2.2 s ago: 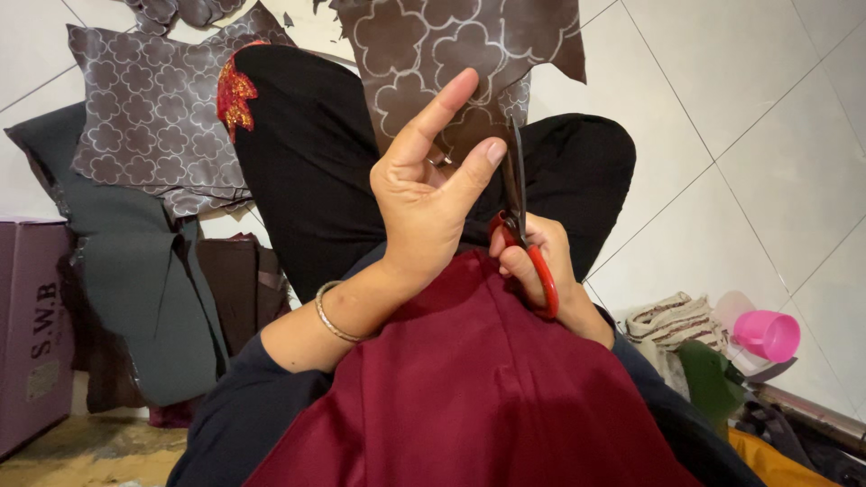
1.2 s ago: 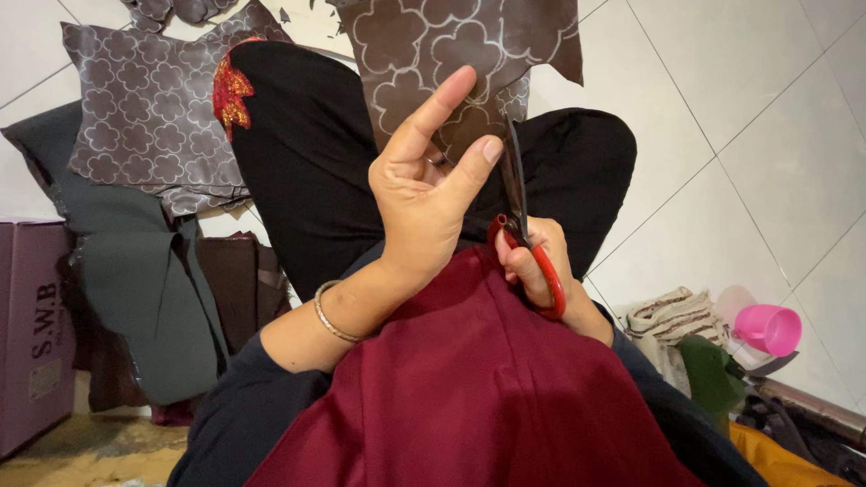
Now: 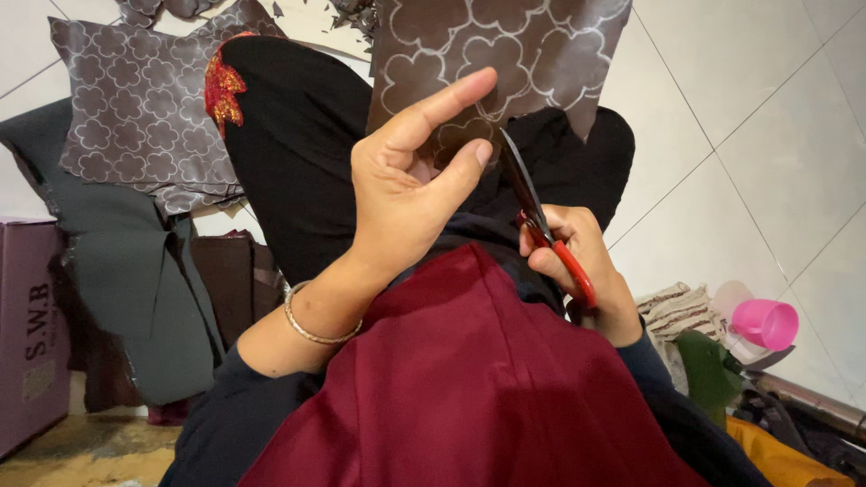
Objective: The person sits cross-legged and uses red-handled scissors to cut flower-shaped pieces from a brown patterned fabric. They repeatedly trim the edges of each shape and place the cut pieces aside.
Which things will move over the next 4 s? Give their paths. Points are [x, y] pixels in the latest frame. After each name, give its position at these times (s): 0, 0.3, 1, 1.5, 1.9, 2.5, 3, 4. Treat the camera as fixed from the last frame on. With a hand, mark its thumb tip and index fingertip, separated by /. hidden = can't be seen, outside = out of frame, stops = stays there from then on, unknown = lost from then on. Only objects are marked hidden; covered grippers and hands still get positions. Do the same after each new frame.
red-handled scissors: [540, 223] [540, 223] [543, 222] [550, 223] [548, 220] [558, 219] [558, 217] [571, 221]
brown flower-patterned fabric piece: [494, 57] [503, 57] [518, 70] [525, 77] [525, 77] [537, 84] [544, 90] [559, 105]
left hand: [485, 151]/[477, 90] [489, 157]/[478, 84] [499, 169]/[489, 89] [502, 176]/[498, 98] [505, 174]/[499, 94] [506, 178]/[514, 95] [507, 181]/[523, 95] [499, 188]/[541, 107]
right hand: [537, 264]/[530, 250] [538, 265]/[529, 247] [543, 268]/[549, 252] [550, 266]/[550, 244] [551, 264]/[549, 242] [558, 261]/[565, 242] [564, 260]/[556, 240] [589, 263]/[577, 247]

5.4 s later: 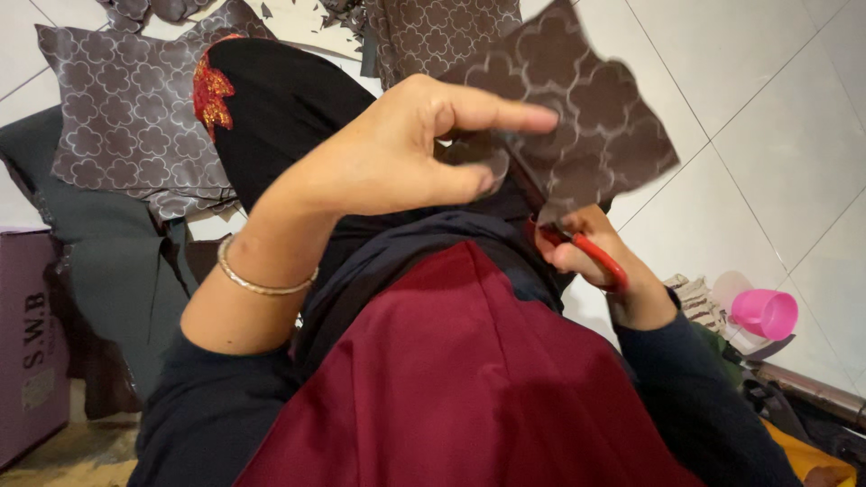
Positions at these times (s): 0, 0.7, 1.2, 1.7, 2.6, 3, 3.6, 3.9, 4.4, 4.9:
red-handled scissors: [555, 221] [534, 221] [525, 271] [558, 237] [568, 245] [572, 246] [570, 242] [567, 239] [562, 237] [555, 237]
brown flower-patterned fabric piece: [571, 115] [533, 100] [480, 57] [536, 94] [553, 128] [561, 127] [560, 121] [558, 116] [551, 106] [549, 102]
left hand: [486, 172]/[544, 116] [488, 134]/[502, 97] [443, 92]/[437, 42] [472, 135]/[481, 87] [480, 148]/[496, 102] [486, 158]/[501, 110] [488, 161]/[501, 121] [489, 158]/[503, 118] stops
right hand: [558, 256]/[547, 244] [528, 253]/[521, 259] [520, 303]/[522, 290] [564, 273]/[554, 272] [591, 275]/[562, 288] [592, 280]/[565, 287] [584, 286]/[577, 275] [585, 282]/[577, 273] [580, 276]/[560, 274] [563, 276]/[552, 273]

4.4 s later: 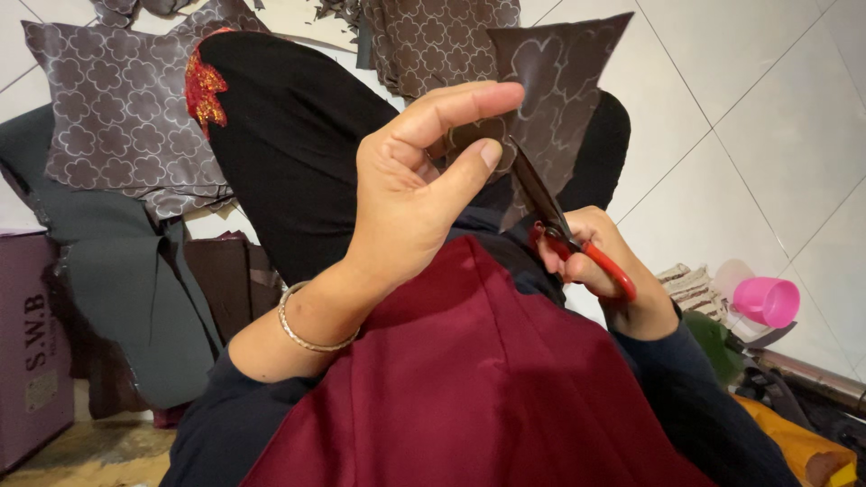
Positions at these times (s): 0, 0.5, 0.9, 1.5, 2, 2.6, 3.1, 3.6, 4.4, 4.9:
red-handled scissors: [563, 233] [556, 233] [545, 233] [541, 228] [548, 227] [565, 224] [581, 223] stops
brown flower-patterned fabric piece: [552, 101] [550, 97] [548, 92] [552, 92] [563, 107] [572, 116] [575, 125] [575, 135] [566, 154] [563, 167]
left hand: [490, 149]/[505, 109] [495, 152]/[505, 112] [498, 153]/[503, 107] [504, 155]/[505, 99] [510, 160]/[516, 104] [504, 169]/[522, 112] [499, 175]/[533, 117] [495, 180]/[537, 129] [495, 178]/[545, 129] [496, 187]/[548, 140]
right hand: [582, 273]/[561, 269] [564, 272]/[553, 268] [551, 270]/[540, 266] [548, 267]/[536, 267] [556, 260]/[539, 262] [581, 266]/[568, 258] [598, 265]/[581, 250] [611, 267]/[595, 256] [607, 266]/[608, 253] [607, 266]/[593, 257]

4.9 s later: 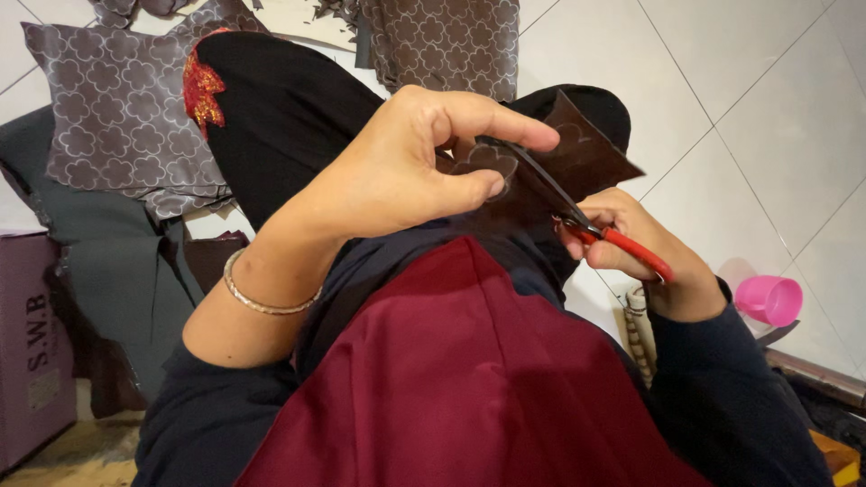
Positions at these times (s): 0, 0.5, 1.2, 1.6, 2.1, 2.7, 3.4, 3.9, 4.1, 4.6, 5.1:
red-handled scissors: [582, 221] [587, 223] [578, 228] [568, 228] [560, 225] [623, 138] [626, 117] [630, 134] [635, 132] [637, 128] [648, 146]
brown flower-patterned fabric piece: [562, 165] [559, 175] [557, 180] [557, 178] [553, 171] [526, 112] [563, 98] [569, 109] [572, 112] [568, 113] [594, 166]
small brown flower cutout: hidden hidden hidden hidden hidden [473, 127] [377, 48] [307, 29] [255, 13] [196, 11] [219, 18]
left hand: [494, 185]/[546, 138] [491, 192]/[545, 154] [488, 198]/[544, 157] [491, 196]/[545, 151] [491, 189]/[541, 140] [484, 130]/[499, 64] [356, 40]/[367, 7] [267, 10]/outside outside outside [194, 9]/outside
right hand: [606, 263]/[592, 254] [608, 272]/[602, 254] [599, 271]/[590, 257] [597, 267]/[571, 261] [582, 263]/[571, 261] [569, 180]/[568, 142] [569, 143]/[583, 119] [575, 147]/[588, 122] [581, 145]/[599, 133] [585, 144]/[602, 133] [616, 164]/[628, 168]

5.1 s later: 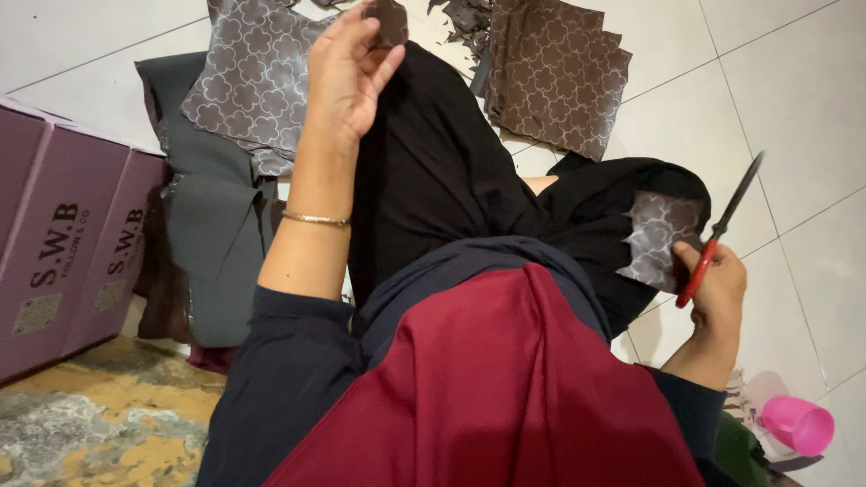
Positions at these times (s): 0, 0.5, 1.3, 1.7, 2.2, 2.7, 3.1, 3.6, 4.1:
red-handled scissors: [716, 237] [699, 231] [592, 246] [590, 250] [597, 254] [598, 255] [600, 260] [611, 268] [602, 275]
small brown flower cutout: [386, 23] [507, 112] [564, 188] [559, 197] [563, 200] [565, 201] [565, 201] [564, 206] [564, 217]
left hand: [371, 10]/outside [506, 105]/[515, 69] [567, 188]/[574, 122] [565, 197]/[554, 109] [564, 199]/[553, 105] [567, 199]/[556, 109] [566, 201]/[555, 107] [566, 211]/[556, 103] [563, 218]/[565, 86]
right hand: [680, 244]/[689, 251] [658, 250]/[670, 247] [569, 277]/[580, 262] [567, 286]/[582, 270] [572, 291]/[586, 272] [575, 292]/[593, 284] [576, 296]/[590, 291] [589, 307]/[589, 281] [597, 316]/[595, 301]

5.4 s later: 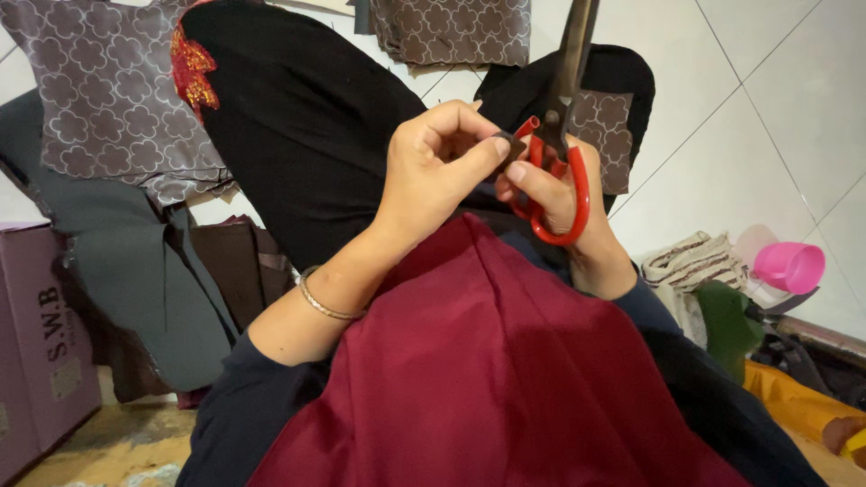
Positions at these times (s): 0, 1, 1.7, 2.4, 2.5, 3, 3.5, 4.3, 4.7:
red-handled scissors: [559, 119] [560, 112] [709, 92] [641, 109] [645, 105] [654, 122] [657, 144] [659, 133] [635, 142]
brown flower-patterned fabric piece: [601, 139] [601, 139] [601, 139] [568, 117] [564, 110] [545, 123] [551, 157] [525, 160] [484, 23]
small brown flower cutout: [505, 152] [471, 101] hidden hidden hidden hidden hidden hidden hidden
left hand: [502, 142]/[500, 144] [442, 101]/[444, 89] unknown
right hand: [515, 166]/[511, 158] [524, 147]/[518, 151] [652, 114]/[669, 123] [581, 130]/[605, 124] [576, 135]/[600, 124] [562, 155]/[592, 133] [565, 181]/[597, 157] [585, 166]/[596, 140] [575, 182]/[586, 163]

